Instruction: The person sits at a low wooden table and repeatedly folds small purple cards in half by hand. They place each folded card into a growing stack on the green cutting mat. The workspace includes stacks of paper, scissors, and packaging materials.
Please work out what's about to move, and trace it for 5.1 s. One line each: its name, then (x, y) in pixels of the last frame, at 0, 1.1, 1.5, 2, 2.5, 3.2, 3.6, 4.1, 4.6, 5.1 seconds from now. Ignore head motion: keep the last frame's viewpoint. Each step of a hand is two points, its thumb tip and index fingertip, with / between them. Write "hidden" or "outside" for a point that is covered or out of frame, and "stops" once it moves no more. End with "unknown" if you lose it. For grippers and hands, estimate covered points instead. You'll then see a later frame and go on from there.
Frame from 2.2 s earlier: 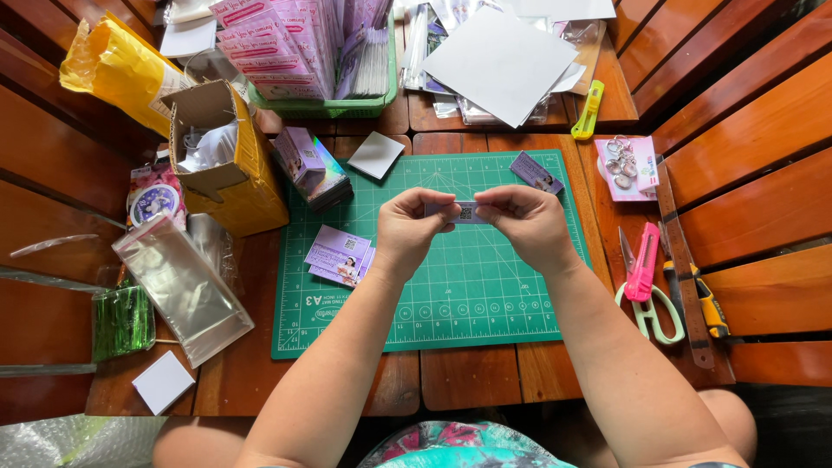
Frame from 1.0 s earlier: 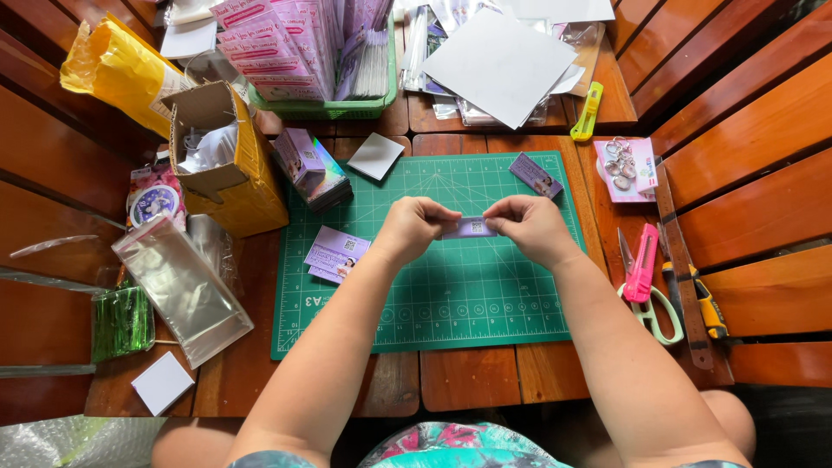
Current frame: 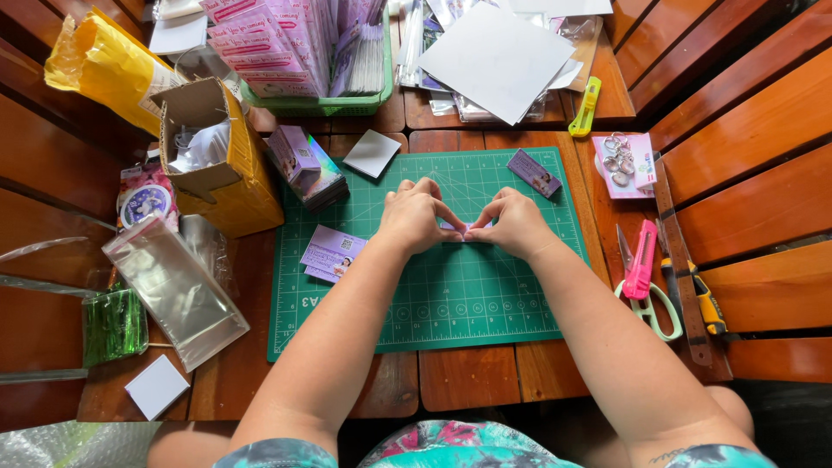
small purple card: (465, 233) (476, 232) (466, 234) (463, 234) (467, 214) (531, 169) stops
small purple card: (333, 251) (333, 251) (333, 251) (333, 251) (333, 251) (333, 251) (344, 246) (451, 213) stops
left hand: (461, 240)/(461, 227) (474, 238)/(462, 226) (460, 243)/(458, 225) (450, 230)/(443, 224) (457, 212)/(443, 216) (337, 254)/(303, 235) (332, 237)/(324, 238) (430, 204)/(428, 203) (464, 244)/(459, 212) (454, 222)/(447, 205)
right hand: (469, 235)/(473, 226) (486, 244)/(477, 232) (487, 243)/(475, 230) (484, 243)/(475, 231) (470, 223)/(465, 221) (543, 162)/(540, 159) (515, 181)/(515, 172) (461, 219)/(457, 217) (469, 248)/(471, 214) (470, 220)/(472, 204)

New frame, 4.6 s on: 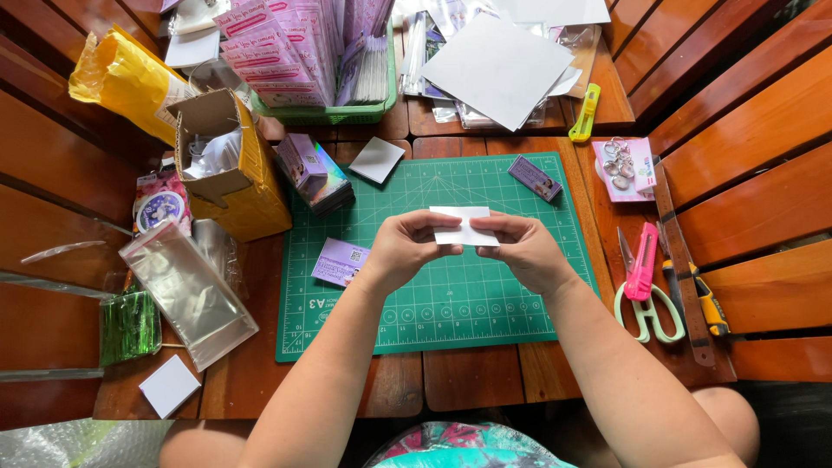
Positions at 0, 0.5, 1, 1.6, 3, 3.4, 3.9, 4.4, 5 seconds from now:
left hand: (467, 250)/(462, 219) (458, 229)/(450, 213) (459, 227)/(454, 217) (451, 226)/(450, 217) (475, 225)/(471, 201) (463, 226)/(464, 212) (461, 217)/(470, 204) (456, 214)/(463, 201) (453, 218)/(456, 204)
right hand: (473, 254)/(474, 221) (474, 227)/(476, 211) (467, 228)/(472, 213) (470, 226)/(473, 209) (492, 223)/(493, 215) (490, 222)/(489, 214) (493, 215)/(485, 208) (479, 218)/(484, 203) (487, 216)/(492, 201)

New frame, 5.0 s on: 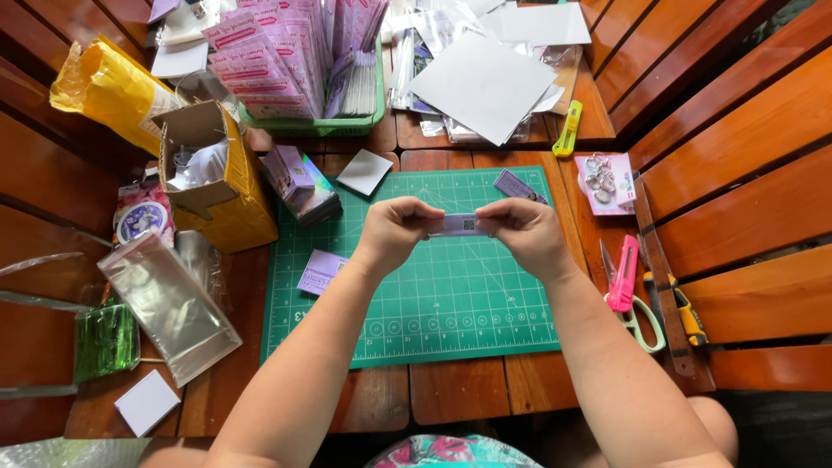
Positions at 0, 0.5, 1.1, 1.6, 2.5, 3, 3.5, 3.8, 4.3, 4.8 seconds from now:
small purple card: (460, 225) (454, 241) (454, 246) (452, 248) (458, 246) (458, 246) (451, 246) (455, 246) (447, 239) (518, 188)
left hand: (440, 227)/(443, 213) (430, 236)/(441, 231) (445, 242)/(449, 241) (449, 253)/(451, 238) (451, 255)/(450, 236) (451, 255)/(449, 239) (438, 256)/(431, 235) (445, 239)/(437, 244) (437, 214)/(437, 242) (344, 280)/(299, 255)
right hand: (473, 225)/(478, 210) (467, 236)/(467, 225) (465, 243)/(461, 238) (461, 252)/(459, 238) (474, 253)/(461, 242) (473, 252)/(461, 240) (475, 252)/(462, 238) (466, 257)/(463, 237) (465, 240)/(470, 226) (538, 188)/(539, 181)

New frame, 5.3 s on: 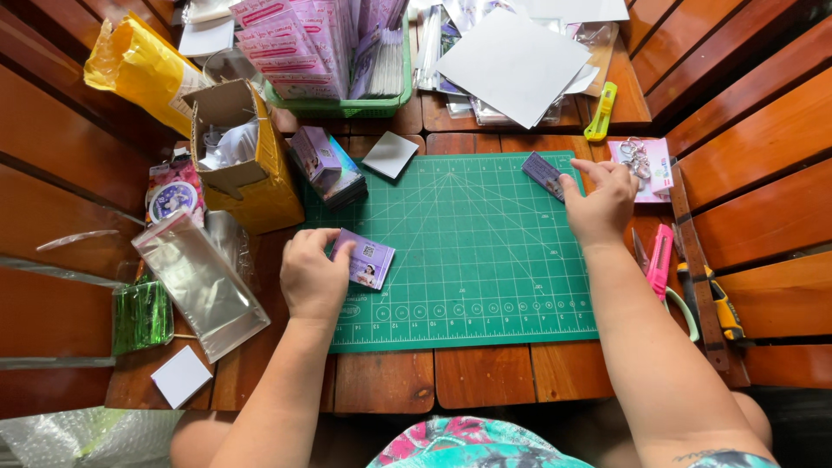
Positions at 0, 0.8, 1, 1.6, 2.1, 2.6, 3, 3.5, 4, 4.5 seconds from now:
small purple card: (363, 256) (473, 215) (479, 216) (475, 215) (479, 218) (479, 219) (487, 222) (486, 233) stops
left hand: (352, 246)/(338, 236) (470, 221)/(470, 206) (480, 234)/(478, 210) (472, 220)/(455, 178) (474, 219)/(469, 207) (470, 214)/(466, 207) (474, 218)/(474, 211) (468, 231)/(474, 224) (475, 234)/(477, 229) (481, 244)/(482, 228)
right hand: (565, 177)/(575, 161) (488, 223)/(483, 206) (486, 233)/(484, 213) (483, 226)/(495, 187) (481, 219)/(487, 203) (483, 217)/(487, 200) (493, 219)/(494, 207) (497, 228)/(494, 220) (496, 231)/(491, 228) (483, 236)/(488, 227)

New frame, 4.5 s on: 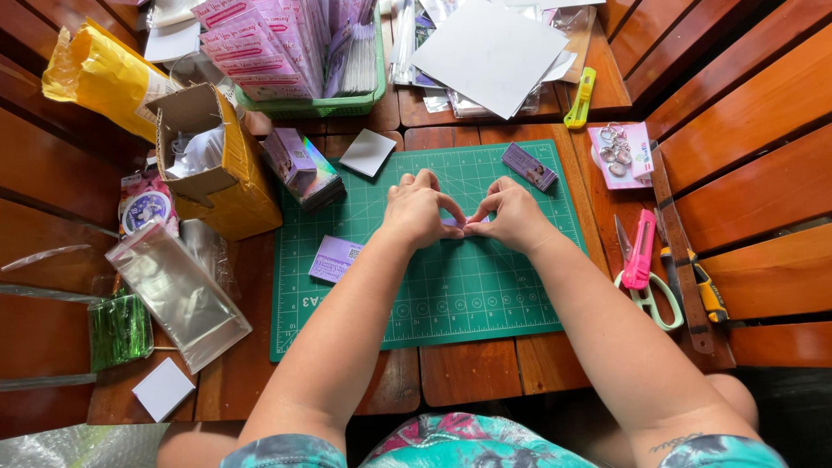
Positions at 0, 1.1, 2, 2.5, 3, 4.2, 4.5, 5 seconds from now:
small purple card: (464, 226) (479, 225) (462, 227) (460, 225) (461, 233) (459, 238) (457, 235) (553, 130)
small purple card: (335, 259) (335, 259) (335, 259) (335, 259) (335, 259) (332, 251) (326, 248) (328, 236)
left hand: (464, 236)/(464, 220) (473, 232)/(461, 220) (445, 215)/(442, 210) (341, 209)/(359, 208) (317, 239)/(310, 244) (329, 240)/(322, 230) (317, 234)/(315, 228) (315, 216)/(314, 221)
right hand: (466, 228)/(470, 219) (488, 234)/(475, 224) (472, 246)/(465, 222) (462, 235)/(464, 219) (464, 245)/(470, 236) (474, 254)/(470, 232) (468, 237)/(473, 231) (547, 159)/(552, 138)

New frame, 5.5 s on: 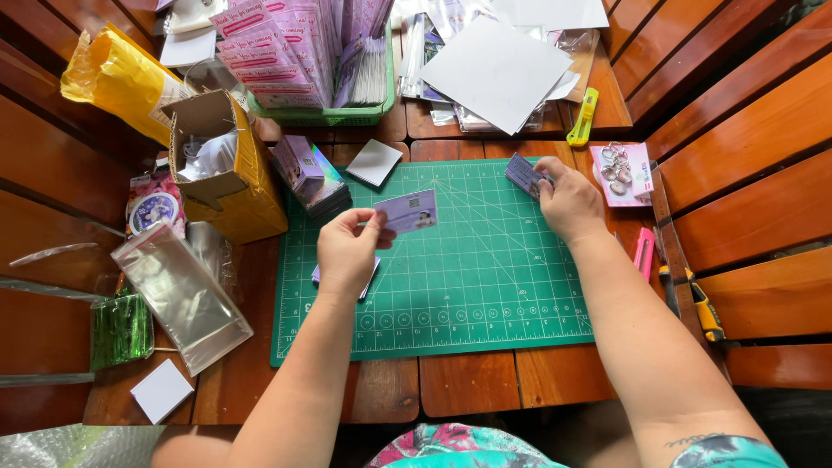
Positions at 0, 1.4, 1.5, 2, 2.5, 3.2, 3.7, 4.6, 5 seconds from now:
small purple card: (406, 212) (452, 222) (452, 224) (455, 229) (454, 230) (456, 226) (465, 235) stops
left hand: (383, 212)/(386, 214) (452, 228)/(436, 193) (455, 234)/(442, 199) (456, 228)/(452, 218) (450, 224)/(445, 218) (448, 221)/(449, 214) (452, 237)/(455, 228) (461, 246)/(462, 231) (451, 249)/(461, 230)
right hand: (544, 185)/(540, 172) (464, 230)/(468, 207) (461, 232)/(467, 211) (465, 231)/(469, 216) (466, 232)/(470, 208) (467, 225)/(471, 208) (477, 230)/(475, 223) (467, 241)/(469, 231) (460, 243)/(470, 233)

